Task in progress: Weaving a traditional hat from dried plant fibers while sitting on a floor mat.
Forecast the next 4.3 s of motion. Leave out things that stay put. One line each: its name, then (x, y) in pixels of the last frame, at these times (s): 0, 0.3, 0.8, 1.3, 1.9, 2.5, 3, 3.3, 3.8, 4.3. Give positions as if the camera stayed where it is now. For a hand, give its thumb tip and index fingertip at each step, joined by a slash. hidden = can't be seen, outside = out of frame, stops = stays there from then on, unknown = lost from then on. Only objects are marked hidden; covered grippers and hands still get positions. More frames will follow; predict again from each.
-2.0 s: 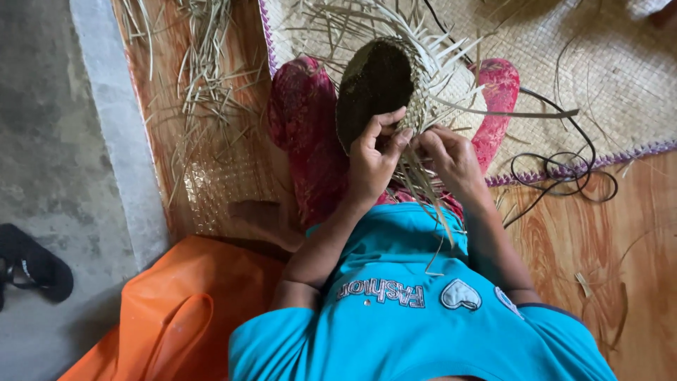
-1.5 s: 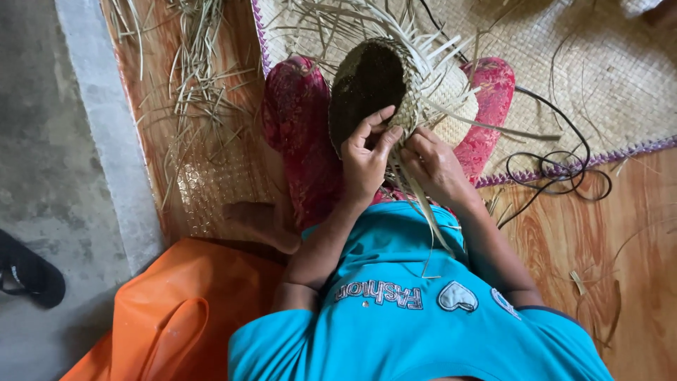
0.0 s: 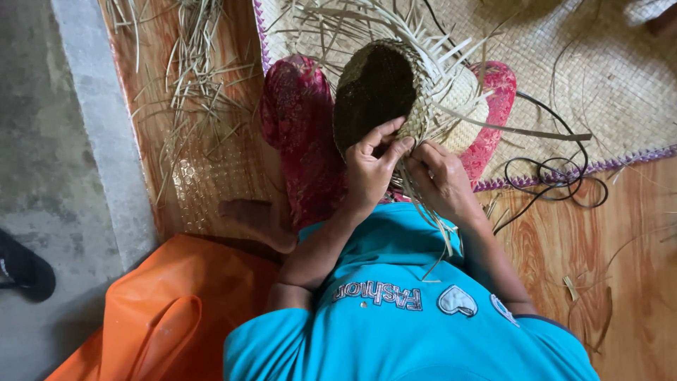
left hand: (415, 142)/(406, 120) (412, 141)/(403, 122) (411, 148)/(406, 112) (412, 155)/(400, 128) (405, 144)/(397, 123) (412, 147)/(402, 125) (410, 144)/(399, 123) (406, 142)/(398, 126) (407, 146)/(402, 114) (411, 148)/(400, 121)
right hand: (407, 163)/(414, 169) (408, 168)/(414, 172) (413, 154)/(416, 151) (407, 172)/(415, 176) (401, 171)/(408, 176) (404, 163)/(412, 168) (404, 168)/(412, 173) (407, 167)/(413, 171) (417, 155)/(419, 152) (410, 163)/(414, 168)

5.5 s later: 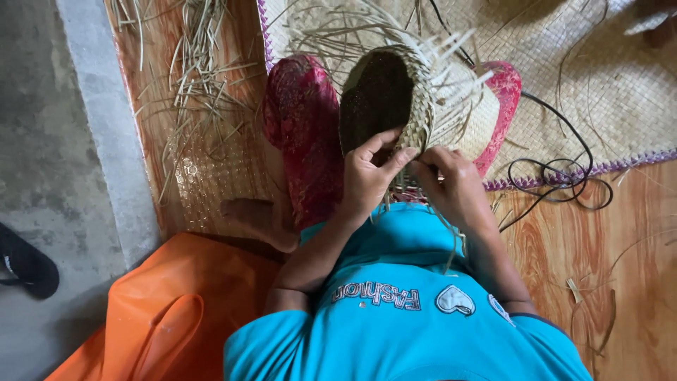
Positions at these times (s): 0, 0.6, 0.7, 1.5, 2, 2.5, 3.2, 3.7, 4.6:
partly woven straw hat: (416, 107) (417, 104) (415, 105) (428, 108) (408, 111) (413, 110) (425, 108) (419, 111) (438, 114)
left hand: (419, 153)/(406, 128) (415, 146)/(400, 119) (412, 145)/(400, 120) (422, 161)/(411, 130) (411, 151)/(399, 124) (404, 140)/(400, 120) (422, 158)/(412, 131) (413, 150)/(403, 125) (421, 161)/(413, 115)
right hand: (414, 169)/(420, 172) (406, 170)/(416, 176) (409, 166)/(419, 173) (413, 176)/(426, 177) (402, 175)/(410, 180) (414, 167)/(420, 164) (414, 171)/(422, 174) (407, 172)/(414, 174) (424, 158)/(428, 159)

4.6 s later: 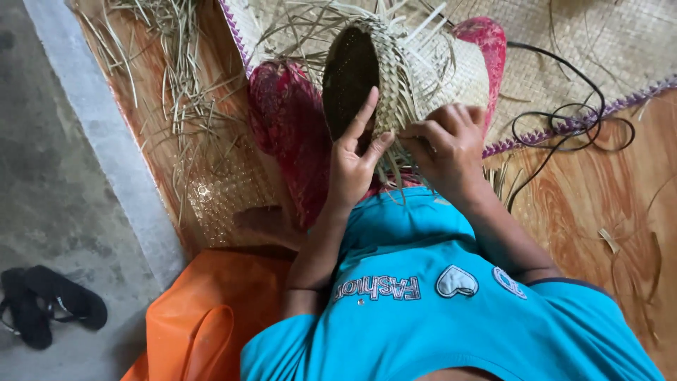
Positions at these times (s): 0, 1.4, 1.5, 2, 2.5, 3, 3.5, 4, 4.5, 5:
partly woven straw hat: (402, 84) (385, 80) (387, 80) (384, 88) (387, 91) (383, 84) (389, 82) (384, 85) (391, 87) (396, 86)
left hand: (396, 135)/(377, 91) (390, 128)/(380, 95) (394, 131)/(382, 98) (399, 133)/(381, 107) (392, 128)/(383, 109) (392, 136)/(379, 101) (396, 143)/(384, 101) (395, 131)/(377, 102) (387, 128)/(378, 106) (387, 133)/(384, 106)
right hand: (400, 131)/(403, 132) (399, 136)/(399, 137) (401, 141)/(402, 142) (392, 149)/(400, 149) (393, 153)/(402, 152) (404, 135)/(406, 132) (401, 135)/(410, 134) (390, 145)/(398, 145) (393, 153)/(400, 151) (405, 151)/(403, 149)

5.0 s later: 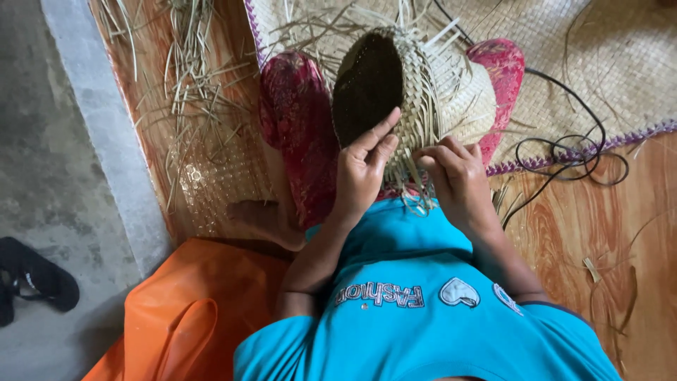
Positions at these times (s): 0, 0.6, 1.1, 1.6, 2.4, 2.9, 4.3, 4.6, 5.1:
left hand: (398, 139)/(399, 111) (412, 142)/(399, 111) (413, 145)/(397, 112) (408, 138)/(392, 112) (415, 154)/(399, 109) (412, 143)/(395, 112) (403, 138)/(391, 108) (400, 135)/(389, 106) (397, 144)/(389, 109)
right hand: (413, 159)/(412, 157) (405, 159)/(413, 162) (405, 155)/(413, 160) (402, 154)/(409, 160) (413, 160)/(418, 156) (399, 160)/(409, 163) (397, 158)/(407, 157) (395, 160)/(404, 157) (404, 148)/(411, 146)

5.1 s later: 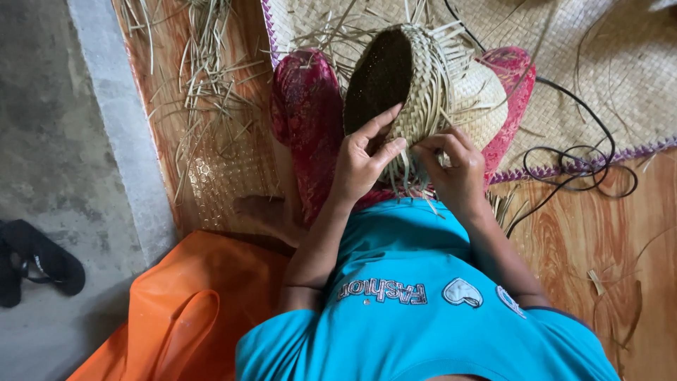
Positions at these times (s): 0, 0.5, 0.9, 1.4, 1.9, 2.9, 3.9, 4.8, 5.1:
left hand: (407, 144)/(401, 109) (412, 152)/(406, 106) (410, 147)/(412, 105) (413, 152)/(413, 104) (416, 140)/(408, 111) (423, 149)/(415, 110) (411, 135)/(404, 112) (417, 145)/(408, 114) (415, 146)/(406, 116)
right hand: (413, 148)/(420, 147) (421, 145)/(428, 142) (427, 148)/(424, 149) (412, 156)/(420, 154) (407, 159)/(416, 164) (417, 165)/(429, 165) (419, 154)/(430, 153) (413, 169)/(421, 175) (415, 174)/(421, 178)

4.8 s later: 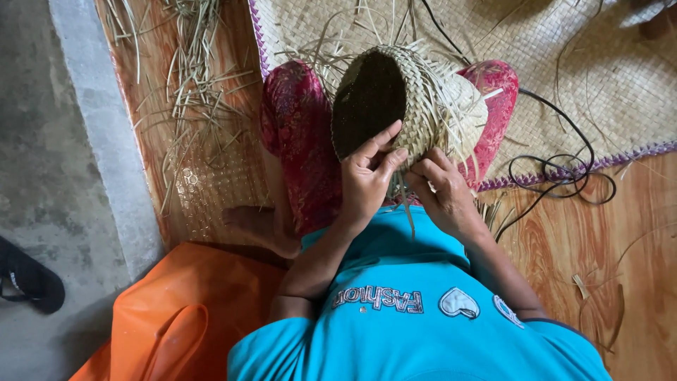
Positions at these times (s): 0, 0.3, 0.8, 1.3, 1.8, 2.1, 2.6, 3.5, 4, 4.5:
left hand: (409, 151)/(400, 122) (408, 152)/(398, 124) (415, 158)/(410, 114) (417, 158)/(406, 118) (412, 154)/(401, 126) (406, 148)/(399, 122) (408, 156)/(402, 125) (403, 147)/(398, 119) (424, 156)/(418, 113) (417, 155)/(407, 121)
right hand: (405, 175)/(413, 181) (407, 180)/(413, 184) (424, 156)/(428, 151) (418, 169)/(422, 170) (402, 175)/(411, 179) (407, 171)/(414, 174) (424, 165)/(420, 168) (415, 171)/(420, 170) (417, 167)/(427, 161) (406, 172)/(416, 173)

